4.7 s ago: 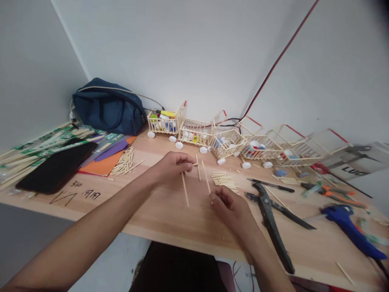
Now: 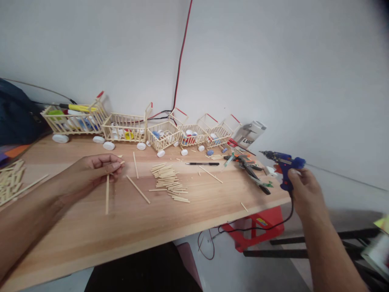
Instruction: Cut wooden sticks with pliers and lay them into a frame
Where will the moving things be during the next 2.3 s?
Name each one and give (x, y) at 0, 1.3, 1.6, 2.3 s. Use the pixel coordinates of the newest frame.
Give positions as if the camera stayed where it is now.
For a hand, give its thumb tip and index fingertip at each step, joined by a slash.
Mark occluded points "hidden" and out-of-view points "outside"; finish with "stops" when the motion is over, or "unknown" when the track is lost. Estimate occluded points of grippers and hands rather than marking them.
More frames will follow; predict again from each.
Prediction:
wooden stick: (108, 194) (108, 189) (119, 179) (129, 186)
blue hot glue gun: (286, 166) (200, 161) (179, 145) (179, 158)
left hand: (125, 166)/(124, 166) (125, 161)/(123, 161) (133, 153)/(126, 154) (132, 160)/(132, 162)
right hand: (289, 170)/(287, 167) (202, 163)/(190, 168) (173, 146)/(169, 153) (164, 163)/(170, 173)

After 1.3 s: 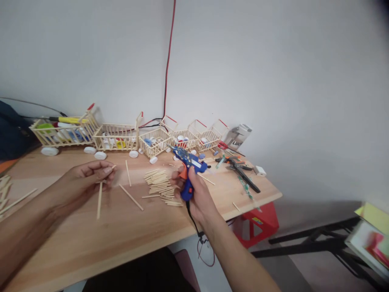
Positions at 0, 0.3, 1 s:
wooden stick: (100, 200) (112, 188) (122, 195)
blue hot glue gun: (190, 166) (170, 151) (166, 164)
left hand: (116, 171)/(115, 170) (124, 163)/(118, 164) (124, 169)/(125, 171)
right hand: (190, 168)/(180, 173) (163, 154)/(159, 160) (155, 170)/(162, 180)

